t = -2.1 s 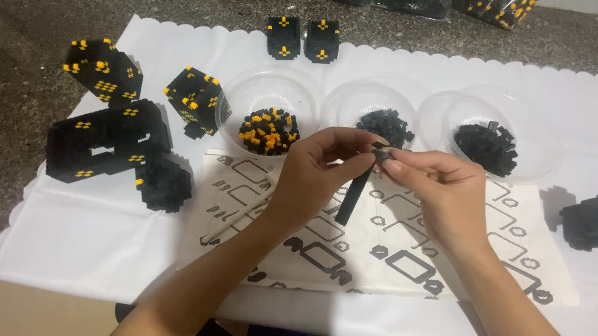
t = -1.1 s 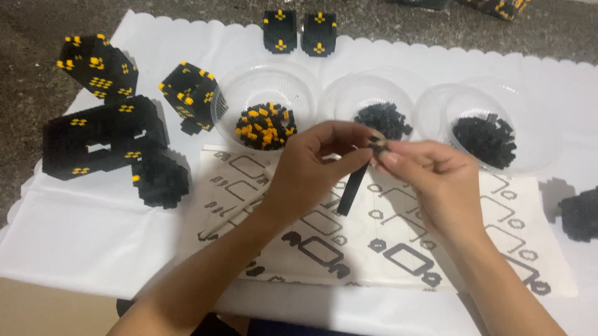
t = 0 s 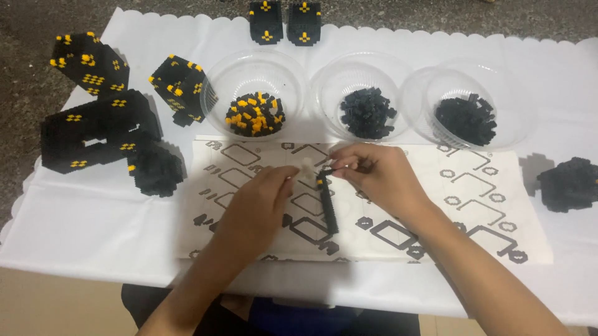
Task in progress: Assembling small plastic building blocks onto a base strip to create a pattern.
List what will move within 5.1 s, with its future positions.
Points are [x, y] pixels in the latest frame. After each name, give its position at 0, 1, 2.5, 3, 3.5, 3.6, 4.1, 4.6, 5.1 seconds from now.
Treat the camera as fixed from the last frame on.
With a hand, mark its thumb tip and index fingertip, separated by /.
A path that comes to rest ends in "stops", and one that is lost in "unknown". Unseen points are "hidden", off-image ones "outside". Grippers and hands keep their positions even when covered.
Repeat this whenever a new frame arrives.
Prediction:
small white plastic mallet: [297, 175] [321, 163] [289, 199] [289, 199] [289, 199] [289, 199] [289, 199] [289, 199] [302, 178]
left hand: [290, 179]/[294, 171] [310, 173]/[313, 163] unknown
right hand: [337, 176]/[329, 163] [339, 177]/[334, 159] [341, 176]/[332, 164] [343, 177]/[335, 165] [343, 175]/[336, 158] [344, 175]/[336, 156] [343, 175]/[335, 154] [350, 172]/[341, 164] [384, 207]/[370, 194]

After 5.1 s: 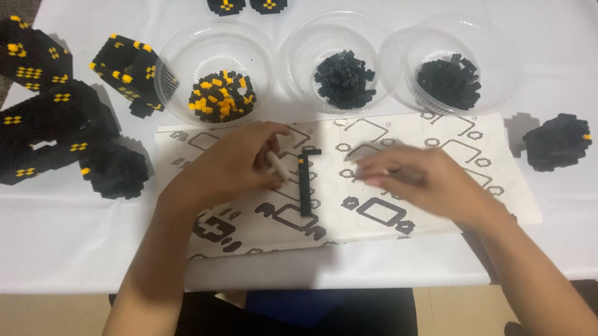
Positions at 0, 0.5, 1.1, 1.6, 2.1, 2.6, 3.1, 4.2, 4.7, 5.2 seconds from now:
L-shaped black block strip with a yellow dot: [305, 178] [305, 178] [305, 178] [305, 178] [305, 178] [305, 178] [310, 184] [208, 115] [290, 126] [292, 132]
small white plastic mallet: [272, 168] [273, 169] [274, 167] [268, 164] [270, 166] [270, 162] [280, 166] [258, 171] stops
left hand: [280, 187]/[289, 133] [283, 187]/[293, 137] [282, 184]/[296, 136] [266, 166]/[286, 137] [280, 161]/[292, 143] [270, 174]/[269, 143] [291, 157]/[283, 149] [197, 78]/[196, 64] [286, 109]/[292, 85] [287, 113]/[292, 92]
right hand: [367, 188]/[352, 175] [385, 180]/[376, 172] [396, 265]/[383, 258] [397, 261]/[385, 251] [386, 221]/[374, 215] [319, 163]/[310, 143] [329, 164]/[326, 143] [363, 79]/[360, 79] [348, 53]/[332, 47] [337, 95]/[326, 95]

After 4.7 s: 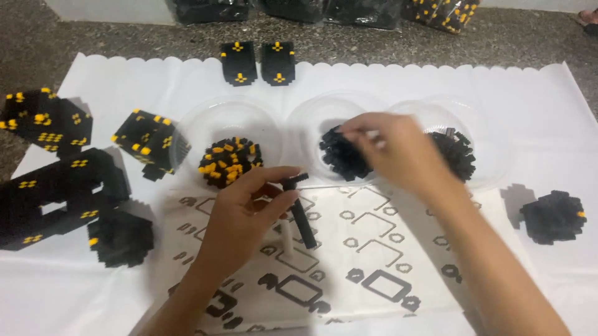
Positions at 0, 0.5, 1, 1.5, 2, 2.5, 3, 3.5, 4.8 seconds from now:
L-shaped black block strip with a yellow dot: [297, 208] [298, 213] [246, 209] [265, 227] [263, 225] [268, 229] [273, 233] [271, 233] [288, 242]
tiny black building block: hidden hidden [368, 182] [354, 195] [349, 188] [335, 194] [330, 200] [330, 199] [322, 213]
left hand: [294, 197]/[300, 173] [295, 200]/[300, 179] [250, 181]/[261, 169] [283, 201]/[286, 189] [279, 195]/[287, 187] [283, 197]/[295, 189] [291, 203]/[292, 199] [291, 203]/[289, 199] [309, 217]/[309, 197]
right hand: [351, 139]/[337, 132] [340, 173]/[331, 172] [371, 188]/[370, 181] [362, 200]/[355, 189] [358, 195]/[352, 182] [343, 203]/[335, 188] [339, 210]/[336, 201] [342, 206]/[338, 199] [335, 219]/[333, 212]

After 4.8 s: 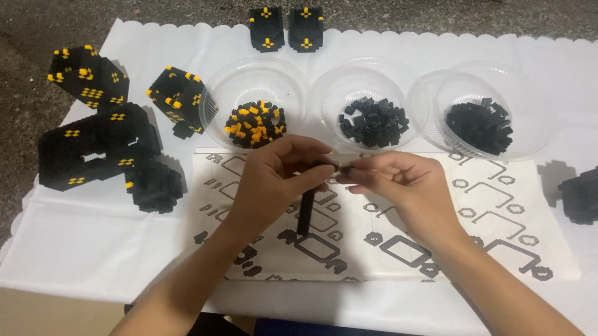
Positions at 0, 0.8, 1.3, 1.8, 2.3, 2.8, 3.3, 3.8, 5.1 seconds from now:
L-shaped black block strip with a yellow dot: [307, 199] [309, 203] [311, 202] [310, 203] [310, 203] [316, 199] [342, 220] [345, 224] [345, 232]
small white plastic mallet: [277, 203] [277, 203] [277, 203] [277, 203] [277, 203] [277, 203] [285, 203] [313, 174] [311, 143]
left hand: [330, 171]/[331, 153] [332, 176]/[329, 143] [333, 179]/[332, 141] [330, 176]/[330, 142] [331, 178]/[331, 144] [341, 175]/[337, 147] [292, 209]/[293, 177] [308, 176]/[316, 167] [298, 147]/[313, 135]
right hand: [355, 178]/[354, 171] [360, 177]/[359, 166] [361, 176]/[360, 166] [361, 176]/[359, 166] [360, 176]/[359, 165] [362, 171]/[357, 159] [348, 190]/[343, 177] [333, 221]/[340, 170] [336, 214]/[331, 171]

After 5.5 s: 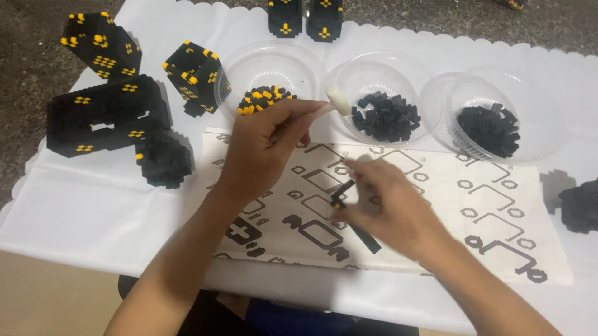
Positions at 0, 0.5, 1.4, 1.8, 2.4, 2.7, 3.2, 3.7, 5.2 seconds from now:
L-shaped black block strip with a yellow dot: [351, 219] [356, 203] [356, 185] [354, 185] [353, 187] [353, 196] [351, 218] [337, 206] [338, 208]
small white plastic mallet: [323, 110] [319, 105] [327, 107] [327, 107] [326, 106] [325, 106] [328, 106] [346, 147] [348, 176]
left hand: [307, 117]/[321, 105] [306, 113]/[317, 101] [312, 115]/[324, 106] [313, 116]/[325, 106] [311, 115]/[322, 105] [309, 116]/[322, 105] [314, 116]/[324, 106] [335, 152]/[347, 144] [337, 172]/[348, 171]
right hand: [337, 211]/[344, 169] [343, 204]/[358, 147] [383, 152]/[366, 153] [385, 151]/[367, 151] [385, 154]/[368, 153] [383, 157]/[358, 158] [357, 195]/[349, 181] [365, 193]/[364, 167] [371, 197]/[366, 176]

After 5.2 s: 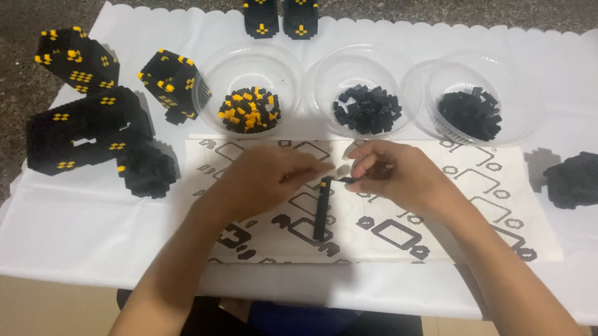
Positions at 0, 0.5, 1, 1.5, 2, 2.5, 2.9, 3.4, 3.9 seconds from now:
L-shaped black block strip with a yellow dot: [322, 205] [331, 216] [316, 189] [275, 143] [268, 149] [255, 135] [261, 136] [303, 162] [278, 152]
small white plastic mallet: [327, 173] [295, 169] [284, 173] [273, 177] stops
tiny black building block: hidden hidden hidden hidden hidden hidden [446, 113] [469, 93] [380, 120]
left hand: [315, 169]/[327, 167] [288, 168]/[291, 164] [320, 171]/[322, 168] [273, 121]/[273, 115] [260, 118]/[265, 122] [247, 114]/[251, 116] [249, 112]/[254, 115] [308, 142]/[316, 127] [294, 126]/[295, 116]
right hand: [353, 192]/[348, 171] [354, 190]/[345, 176] [364, 168]/[364, 147] [417, 117]/[426, 104] outside [469, 114]/[448, 92] [456, 123]/[447, 112] [470, 106]/[476, 92] [390, 133]/[387, 113]

